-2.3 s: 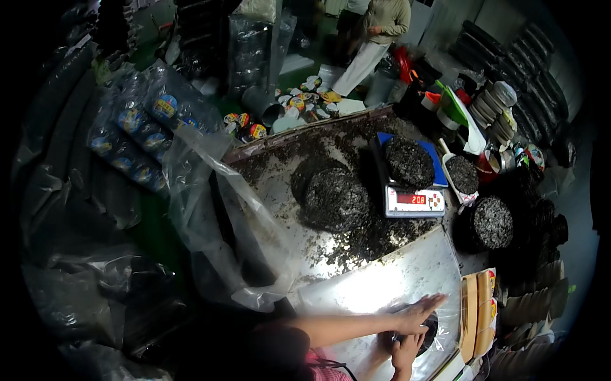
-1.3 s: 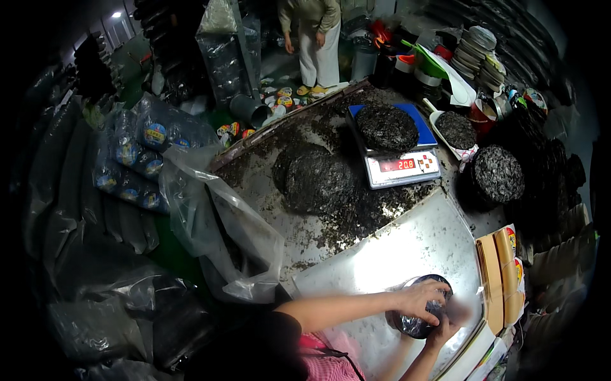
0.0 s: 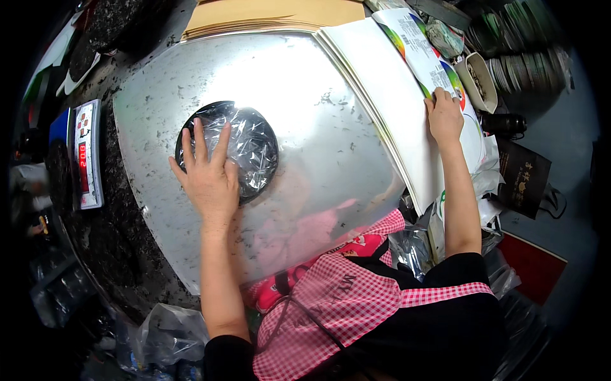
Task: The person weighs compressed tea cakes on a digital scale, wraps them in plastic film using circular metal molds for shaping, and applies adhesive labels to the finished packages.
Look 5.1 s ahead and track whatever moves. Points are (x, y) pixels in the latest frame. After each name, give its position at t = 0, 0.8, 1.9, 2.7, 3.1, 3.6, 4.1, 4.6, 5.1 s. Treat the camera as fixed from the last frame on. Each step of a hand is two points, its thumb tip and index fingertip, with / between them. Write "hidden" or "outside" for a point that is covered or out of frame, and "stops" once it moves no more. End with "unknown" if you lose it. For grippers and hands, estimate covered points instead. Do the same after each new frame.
plastic-wrapped dark tea cake: (229, 152) (229, 152) (238, 144) (178, 125) (179, 124) (178, 126) (179, 120) (175, 117) (101, 132)
circular metal ring mold: (227, 153) (227, 153) (237, 148) (240, 181) stops
round white and rainbow label: (443, 84) (453, 92) (236, 143) hidden hidden hidden hidden hidden hidden
round red and yellow label: hidden hidden hidden outside outside outside (166, 93) (170, 107) (99, 133)
left hand: (219, 159)/(226, 125) (219, 163)/(221, 126) (191, 158)/(191, 144) (188, 170)/(178, 138) (186, 173)/(177, 141) (186, 172)/(181, 141) (191, 164)/(181, 130) (197, 157)/(145, 142) (122, 186)/(101, 168)
right hand: (427, 100)/(436, 97) (465, 96)/(461, 92) (254, 205)/(240, 192) outside outside outside (200, 56)/(184, 40) (208, 111)/(172, 97) (248, 129)/(227, 83)

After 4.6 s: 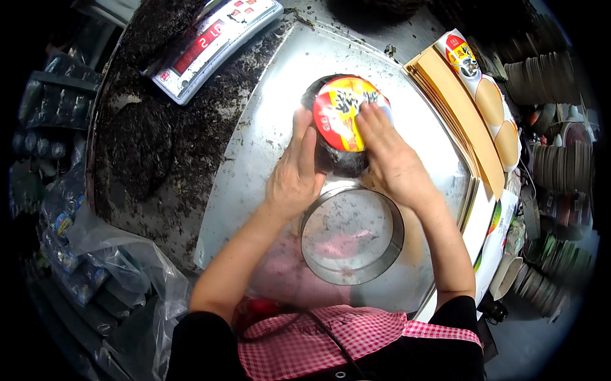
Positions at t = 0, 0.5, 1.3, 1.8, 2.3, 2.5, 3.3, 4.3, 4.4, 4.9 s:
plastic-wrapped dark tea cake: (344, 125) (288, 59) hidden hidden hidden hidden hidden hidden hidden hidden
circular metal ring mold: (352, 235) (352, 235) (352, 235) (352, 235) (352, 235) (405, 229) (367, 231) stops
round dark tea cake: (164, 29) (164, 29) (164, 29) (164, 29) (164, 29) (164, 29) (164, 29) (147, 8) (63, 41) (41, 99)
round dark tea cake: hidden hidden hidden hidden hidden hidden hidden (194, 9) (178, 17) (137, 16)
round red and yellow label: (350, 113) (284, 57) hidden hidden hidden hidden hidden hidden hidden hidden
clear plastic film sheet: hidden hidden hidden hidden hidden hidden (321, 266) (272, 251) stops
left hand: (316, 165)/(310, 121) (240, 127)/(248, 93) (352, 285)/(344, 277) (360, 281)/(355, 275) (368, 288)/(366, 284) (379, 276)/(372, 270) (377, 290)/(392, 268) (130, 18)/outside unknown
right hand: (374, 155)/(364, 112) (385, 199)/(406, 153) (374, 283)/(396, 263) (390, 279)/(388, 274) (391, 271)/(392, 261) (397, 238)/(399, 216) (356, 303)/(358, 295) (209, 26)/(224, 28) (205, 20)/(217, 16) (207, 3)/(176, 2)

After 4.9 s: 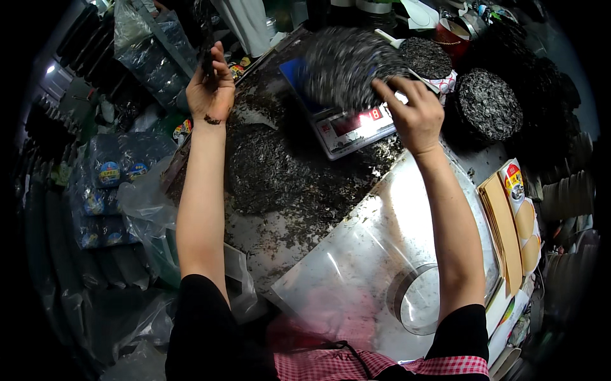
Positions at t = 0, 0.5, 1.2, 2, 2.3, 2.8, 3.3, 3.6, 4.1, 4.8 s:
round dark tea cake: (206, 48) (284, 42) (327, 88) (327, 88) (327, 88) (324, 85) (242, 58) (303, 99) (516, 255) (453, 299)
round dark tea cake: (351, 70) (371, 69) (376, 82) (378, 80) (373, 80) (373, 80) (353, 76) (356, 76) (361, 77) (361, 77)
clear plastic film sheet: (382, 286) (382, 286) (382, 286) (382, 286) (382, 286) (382, 286) (382, 286) (382, 286) (400, 317) hidden
left hand: (199, 61)/(212, 43) (256, 53)/(248, 42) (250, 172)/(242, 153) (269, 169)/(255, 148) (255, 170)/(244, 138) (342, 136)/(331, 76) (229, 87)/(227, 73) (266, 135)/(286, 120) (395, 325)/(419, 302) (258, 207)/(231, 182)
right hand: (394, 96)/(379, 81) (398, 81)/(402, 84) (302, 183)/(308, 159) (347, 102)/(326, 61) (423, 131)/(416, 88) (412, 133)/(407, 92) (394, 119)/(381, 84) (394, 162)/(392, 128) (492, 286)/(497, 273) (453, 318)/(465, 301)

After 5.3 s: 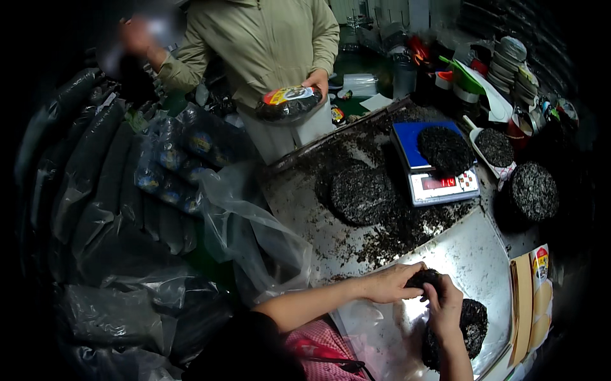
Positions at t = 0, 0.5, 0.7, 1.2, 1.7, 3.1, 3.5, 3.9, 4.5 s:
left hand: (417, 285)/(424, 273) (396, 250)/(406, 241) (430, 189)/(441, 182) (464, 221)/(470, 203) (433, 336)/(454, 310) (399, 376)/(422, 374) (389, 377)/(415, 370) (410, 373)/(418, 368) (426, 340)/(441, 317)
right hand: (426, 291)/(432, 280) (443, 271)/(436, 259) (457, 295)/(456, 278) (469, 353)/(477, 335) (468, 346)/(480, 334) (466, 350)/(477, 340) (466, 343)/(479, 333) (461, 338)/(478, 327) (452, 352)/(469, 329)

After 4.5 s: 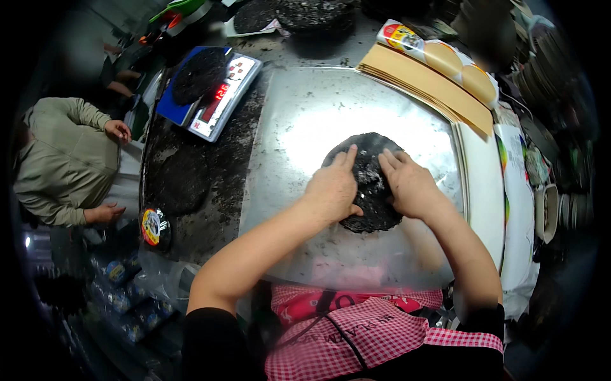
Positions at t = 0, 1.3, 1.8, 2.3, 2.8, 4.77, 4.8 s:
round dark tea cake: (368, 182) (358, 173) (358, 172) (359, 176) (360, 178) (353, 183) (353, 183)
clear plastic film sheet: hidden (371, 190) (350, 174) (353, 180) (361, 178) (355, 183) (355, 183)
left hand: (353, 210)/(342, 180) (351, 223)/(353, 205) (335, 228)/(322, 208) (343, 199)/(308, 172) (339, 177)/(339, 130) (351, 182)/(357, 157) (350, 183)/(357, 159)
right hand: (394, 192)/(383, 159) (352, 213)/(368, 190) (355, 193)/(361, 189) (361, 191)/(364, 174) (362, 195)/(358, 167) (500, 162)/(509, 157) (498, 163)/(507, 156)

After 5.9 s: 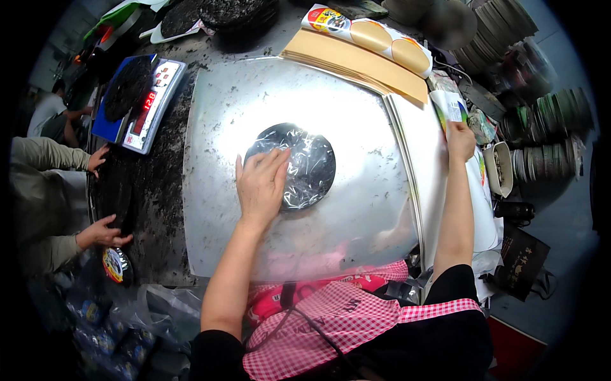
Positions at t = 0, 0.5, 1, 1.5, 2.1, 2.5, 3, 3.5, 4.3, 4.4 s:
circular metal ring mold: (290, 168) (290, 168) (294, 170) (307, 174) (313, 184) (313, 184) (313, 184) (313, 184) (402, 163) (361, 194)
round dark tea cake: (291, 168) (289, 168) (291, 171) (213, 116) (236, 127) (231, 126) (231, 121) hidden hidden hidden
clear plastic film sheet: (294, 168) (291, 168) (293, 170) (214, 116) (238, 127) (233, 127) (235, 122) hidden hidden hidden
round white and rainbow label: (452, 112) (296, 164) (297, 162) hidden hidden hidden hidden hidden hidden hidden
round red and yellow label: (328, 20) (328, 20) (328, 20) (328, 20) (329, 19) (305, 41) (227, 117) hidden hidden hidden
clear plastic film sheet: hidden hidden hidden hidden hidden hidden hidden hidden (301, 244) (310, 209)
left hand: (286, 167)/(288, 155) (271, 168)/(248, 146) (257, 164)/(252, 139) (225, 148)/(213, 120) (240, 169)/(250, 141) (239, 168)/(234, 133) (245, 154)/(239, 124) (89, 76)/(65, 60) (338, 224)/(340, 220) (307, 175)/(312, 174)
right hand: (450, 121)/(453, 125) (296, 208)/(301, 157) (281, 197)/(272, 169) (320, 219)/(316, 211) (333, 38)/(331, 35) (334, 61)/(329, 47) (248, 138)/(238, 105) (340, 219)/(330, 190) (389, 229)/(389, 218) (372, 245)/(367, 239)

